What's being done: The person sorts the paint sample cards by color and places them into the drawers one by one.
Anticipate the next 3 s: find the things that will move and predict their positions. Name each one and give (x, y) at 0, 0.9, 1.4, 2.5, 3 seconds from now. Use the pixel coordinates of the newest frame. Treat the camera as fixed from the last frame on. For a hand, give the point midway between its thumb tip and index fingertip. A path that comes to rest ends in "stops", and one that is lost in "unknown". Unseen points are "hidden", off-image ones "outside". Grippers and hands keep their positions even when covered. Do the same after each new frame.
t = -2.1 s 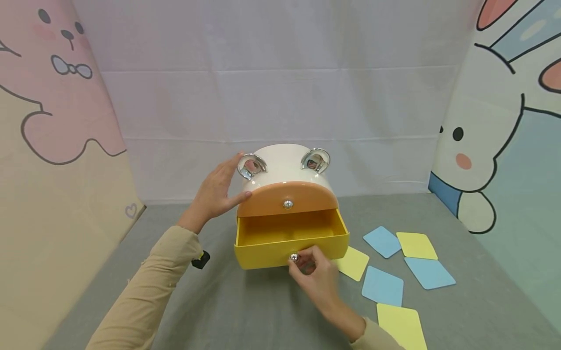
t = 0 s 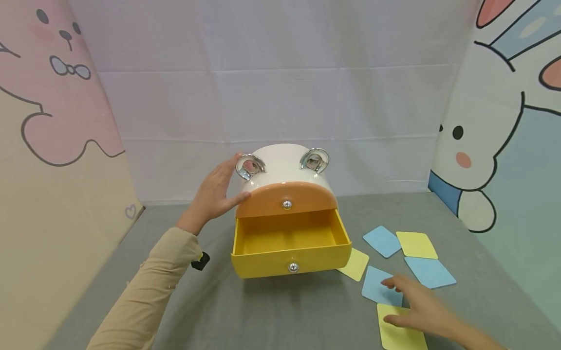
yellow paint sample card: (401, 330) (400, 328) (400, 322) (348, 220) (317, 215)
right hand: (379, 303) (402, 319) (405, 301) (359, 205) (329, 201)

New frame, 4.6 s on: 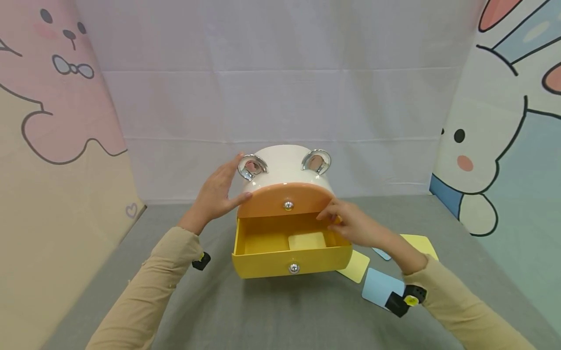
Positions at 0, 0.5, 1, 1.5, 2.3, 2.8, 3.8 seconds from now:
yellow paint sample card: (356, 266) (356, 266) (356, 266) (356, 266) (354, 265) (366, 256) (357, 212)
right hand: (323, 225) (339, 214) (362, 224) (358, 260) (353, 269) (368, 259) (361, 218)

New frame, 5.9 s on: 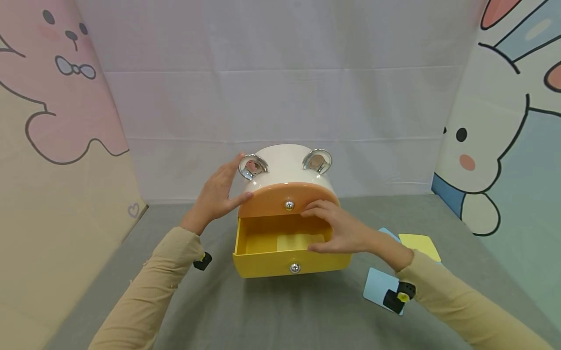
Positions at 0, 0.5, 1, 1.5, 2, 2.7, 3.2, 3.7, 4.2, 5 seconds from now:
yellow paint sample card: (421, 247) (421, 247) (421, 247) (421, 247) (419, 246) (419, 247) (411, 245) (408, 226) (380, 200) (304, 209)
right hand: (303, 234) (334, 221) (388, 227) (418, 238) (426, 246) (427, 249) (426, 244) (419, 221) (394, 193) (319, 202)

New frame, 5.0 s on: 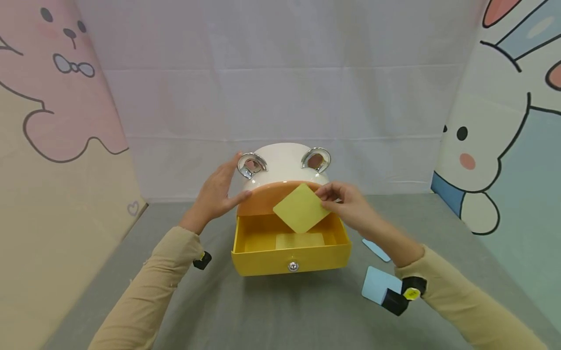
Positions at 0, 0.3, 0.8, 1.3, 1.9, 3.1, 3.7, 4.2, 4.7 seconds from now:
yellow drawer with silver knob: (292, 247) (292, 247) (292, 247) (292, 247) (292, 247) (292, 247) (292, 247) (290, 239) (289, 230)
yellow paint sample card: (302, 208) (284, 225) (270, 236) (269, 239) (267, 239) (267, 239) (267, 239) (267, 239) hidden
right hand: (318, 201) (298, 215) (284, 230) (280, 233) (299, 224) (292, 270) (290, 267) (289, 254) (288, 239)

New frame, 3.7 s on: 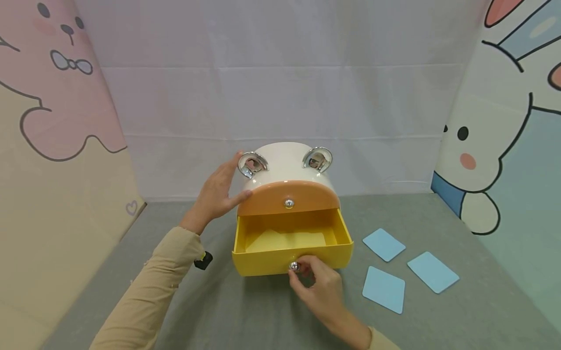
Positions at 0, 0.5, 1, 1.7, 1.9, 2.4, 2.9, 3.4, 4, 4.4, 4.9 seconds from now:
yellow drawer with silver knob: (293, 247) (292, 239) (290, 230) (290, 225) stops
right hand: (291, 267) (290, 254) (288, 239) (288, 229) (289, 229) (289, 228) (293, 240) (290, 247) (290, 248) (290, 254) (291, 266)

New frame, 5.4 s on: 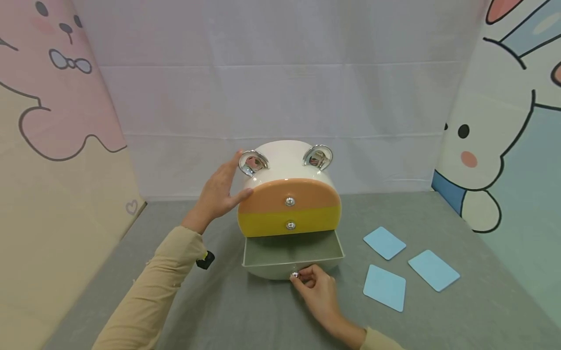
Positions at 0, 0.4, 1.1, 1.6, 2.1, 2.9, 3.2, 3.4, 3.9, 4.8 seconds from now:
blue paint sample card: (385, 288) (385, 288) (385, 288) (385, 288) (385, 288) (385, 288) (383, 285) (382, 276) (377, 247) (310, 250)
right hand: (293, 277) (294, 285) (293, 288) (316, 280) (375, 271) (389, 293) (390, 292) (389, 282) (385, 254) (317, 253)

